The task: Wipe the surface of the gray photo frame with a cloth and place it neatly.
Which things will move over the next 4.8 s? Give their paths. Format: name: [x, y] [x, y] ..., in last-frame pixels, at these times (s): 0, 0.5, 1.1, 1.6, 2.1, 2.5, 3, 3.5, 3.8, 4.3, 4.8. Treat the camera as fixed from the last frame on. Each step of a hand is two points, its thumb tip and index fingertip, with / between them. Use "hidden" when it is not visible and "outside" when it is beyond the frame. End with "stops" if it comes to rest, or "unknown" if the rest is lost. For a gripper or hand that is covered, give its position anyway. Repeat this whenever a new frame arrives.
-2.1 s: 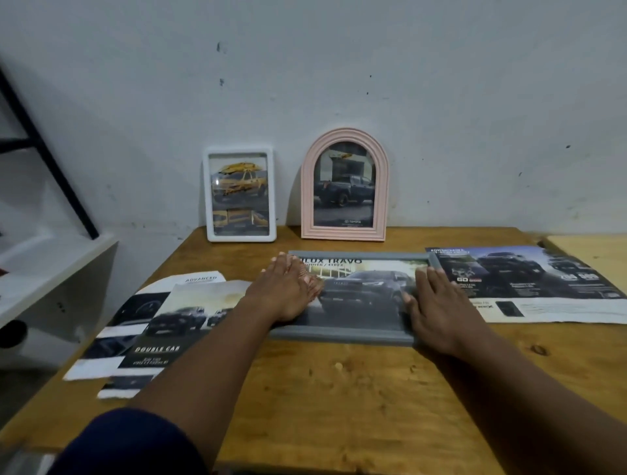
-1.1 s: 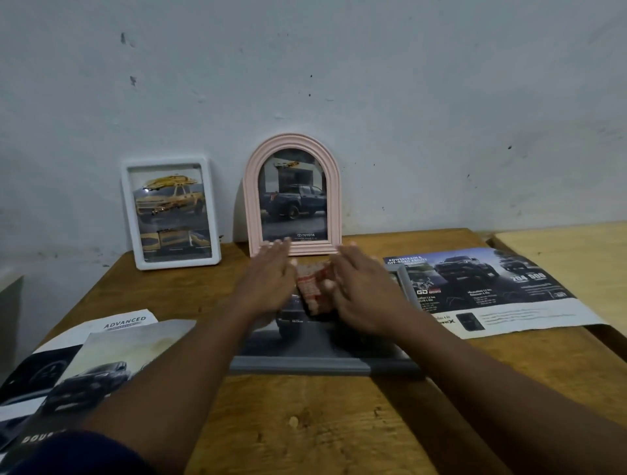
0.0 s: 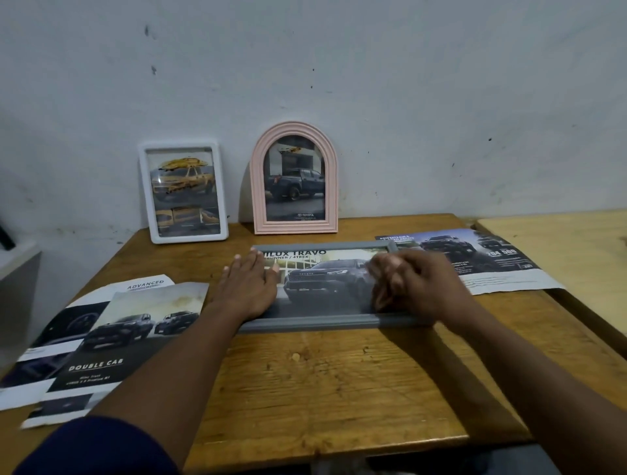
gray rectangular photo frame: [325, 285] [325, 285] [328, 285] [330, 237] [388, 187] [420, 178] [419, 176] [410, 175] stops
red checkered cloth: [392, 282] [426, 348] [436, 360] stops
left hand: [273, 265]/[260, 249] [274, 277]/[256, 255] [268, 275]/[257, 266] [251, 228]/[236, 208] [328, 202]/[305, 161] [377, 203]/[362, 155] [390, 196]/[374, 155] [390, 205]/[375, 161] [390, 205]/[375, 161] [389, 206]/[376, 161] [322, 197]/[300, 153]
right hand: [393, 260]/[380, 261] [414, 343]/[403, 335] [396, 274]/[407, 275] [412, 234]/[417, 238] [469, 185]/[473, 180] [485, 188]/[488, 186] [470, 190]/[475, 180] [457, 190]/[465, 180] [456, 190]/[465, 177] [460, 187]/[469, 174] [380, 170]/[381, 160]

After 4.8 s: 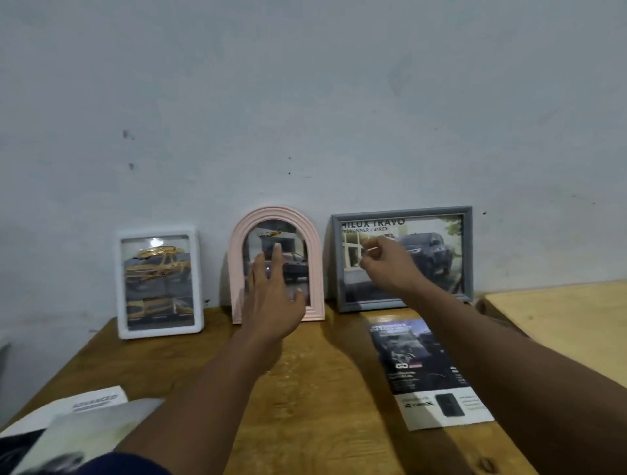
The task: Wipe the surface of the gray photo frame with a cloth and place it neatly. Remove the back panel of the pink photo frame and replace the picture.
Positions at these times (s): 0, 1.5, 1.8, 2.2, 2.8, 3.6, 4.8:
pink arched photo frame: [276, 265] [319, 369] [277, 378] [235, 410] [277, 417] [249, 405] [249, 405]
brown arched back panel: hidden hidden hidden [212, 438] [265, 429] [261, 421] [256, 416]
arched truck picture with white back: [276, 262] [311, 367] [269, 377] hidden hidden hidden hidden
left hand: [301, 287]/[275, 242] [267, 353]/[270, 366] [241, 288]/[250, 295] [209, 312]/[201, 312] [251, 365]/[237, 341] [246, 363]/[233, 341] [243, 361]/[218, 328]
right hand: [363, 258]/[365, 244] [340, 292]/[344, 283] [275, 286]/[288, 292] [280, 332]/[291, 330] [290, 362]/[304, 333] [253, 343]/[269, 323] [255, 317]/[267, 282]

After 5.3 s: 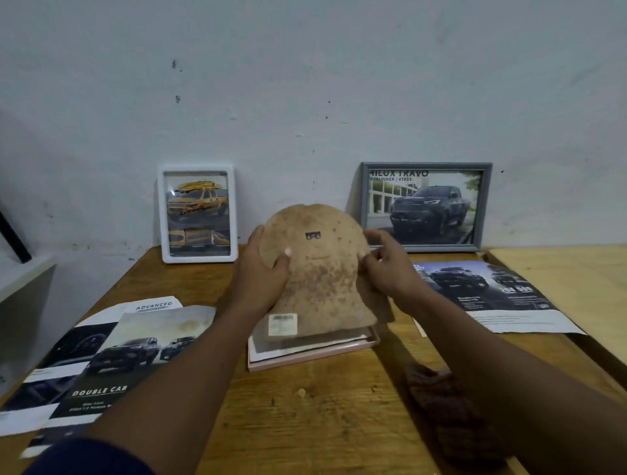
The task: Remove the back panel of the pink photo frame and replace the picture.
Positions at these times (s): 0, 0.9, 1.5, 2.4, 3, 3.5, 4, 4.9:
brown arched back panel: [319, 272] [403, 304] [394, 303] stops
arched truck picture with white back: [304, 344] [304, 344] [295, 300] [403, 274] [521, 300] [520, 293] [472, 297] [472, 297]
left hand: [288, 247]/[259, 223] [284, 291]/[265, 267] [284, 284]/[265, 265] [340, 272]/[324, 238] [471, 317]/[456, 299] [467, 303]/[458, 278] [282, 289]/[276, 263] [138, 348]/[130, 322]
right hand: [363, 254]/[362, 233] [428, 288]/[432, 280] [306, 309]/[323, 268] [404, 253]/[412, 218] [486, 298]/[481, 289] [485, 291]/[478, 276] [307, 280]/[302, 259] [166, 309]/[170, 284]

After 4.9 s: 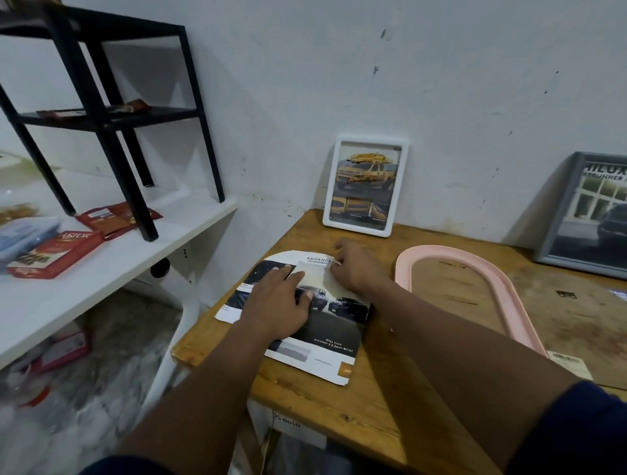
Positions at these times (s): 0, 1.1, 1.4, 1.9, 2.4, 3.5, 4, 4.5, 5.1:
brown arched back panel: [578, 323] [578, 323] [578, 323] [578, 323] [578, 323] [601, 326] [586, 271] [485, 306] [476, 308]
arched car dashboard picture: [260, 279] [445, 249] [477, 298] [449, 296] [441, 295] [459, 296] [454, 299] hidden hidden
left hand: [310, 291]/[302, 268] [326, 285]/[317, 268] [362, 276]/[354, 259] [424, 288]/[410, 262] [411, 284]/[403, 262] [466, 291]/[447, 261] [445, 279]/[424, 252] [436, 279]/[434, 262] [445, 282]/[433, 263]
right hand: [331, 265]/[335, 244] [484, 201]/[481, 183] [519, 250]/[515, 240] [465, 287]/[467, 269] [457, 286]/[463, 275] [587, 310]/outside [599, 255]/outside [510, 299]/[555, 290] [487, 286]/[503, 265]

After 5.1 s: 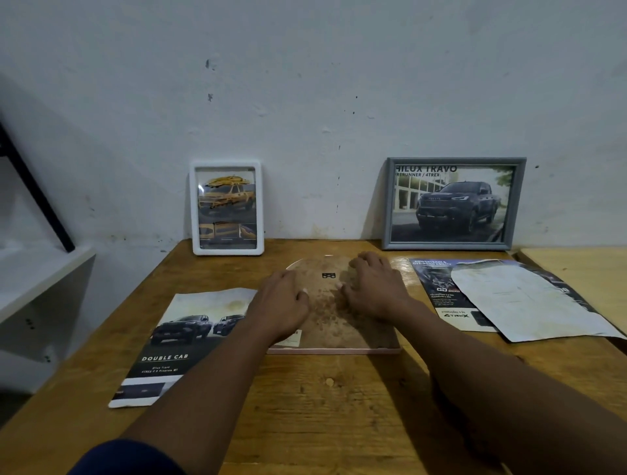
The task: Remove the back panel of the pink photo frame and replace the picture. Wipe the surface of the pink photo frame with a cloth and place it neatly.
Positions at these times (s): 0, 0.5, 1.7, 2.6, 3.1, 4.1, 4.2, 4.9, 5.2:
red checkered cloth: [465, 416] [465, 416] [465, 416] [465, 416] [465, 416] [434, 342] [396, 301] [319, 278] [345, 289]
pink arched photo frame: [331, 308] [331, 308] [396, 271] [338, 315] stops
brown arched back panel: [331, 305] [331, 303] [393, 271] hidden hidden hidden hidden hidden hidden
left hand: [306, 287]/[296, 271] [316, 282]/[309, 266] [369, 244]/[367, 236] [318, 282]/[307, 265] [324, 283]/[312, 261] [309, 300]/[295, 275] [305, 294]/[293, 269] [303, 296]/[287, 267] [304, 291]/[287, 268]
right hand: [338, 282]/[351, 260] [330, 282]/[342, 269] [425, 190]/[413, 184] [365, 299]/[370, 275] [367, 297]/[374, 273] [415, 320]/[409, 292] [381, 282]/[380, 257] [319, 287]/[307, 269] [325, 313]/[333, 278]

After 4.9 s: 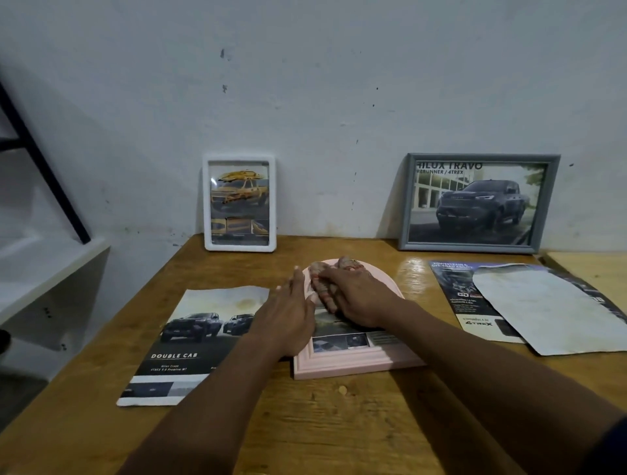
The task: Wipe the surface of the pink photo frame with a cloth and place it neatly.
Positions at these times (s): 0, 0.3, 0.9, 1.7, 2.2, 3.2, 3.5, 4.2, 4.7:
red checkered cloth: [333, 279] [360, 292] [364, 311] [326, 349] [402, 320] [348, 358] [361, 373] [319, 310] [354, 266]
left hand: [315, 297]/[300, 266] [317, 292]/[299, 267] [318, 292]/[307, 270] [317, 288]/[299, 267] [322, 289]/[305, 268] [330, 287]/[307, 266] [375, 330]/[353, 274] [324, 314]/[308, 281] [358, 270]/[339, 246]
right hand: [333, 288]/[320, 269] [338, 316]/[347, 279] [344, 335]/[349, 286] [321, 345]/[327, 292] [419, 301]/[406, 276] [335, 377]/[326, 325] [398, 286]/[391, 262] [384, 305]/[379, 277] [383, 306]/[379, 277]

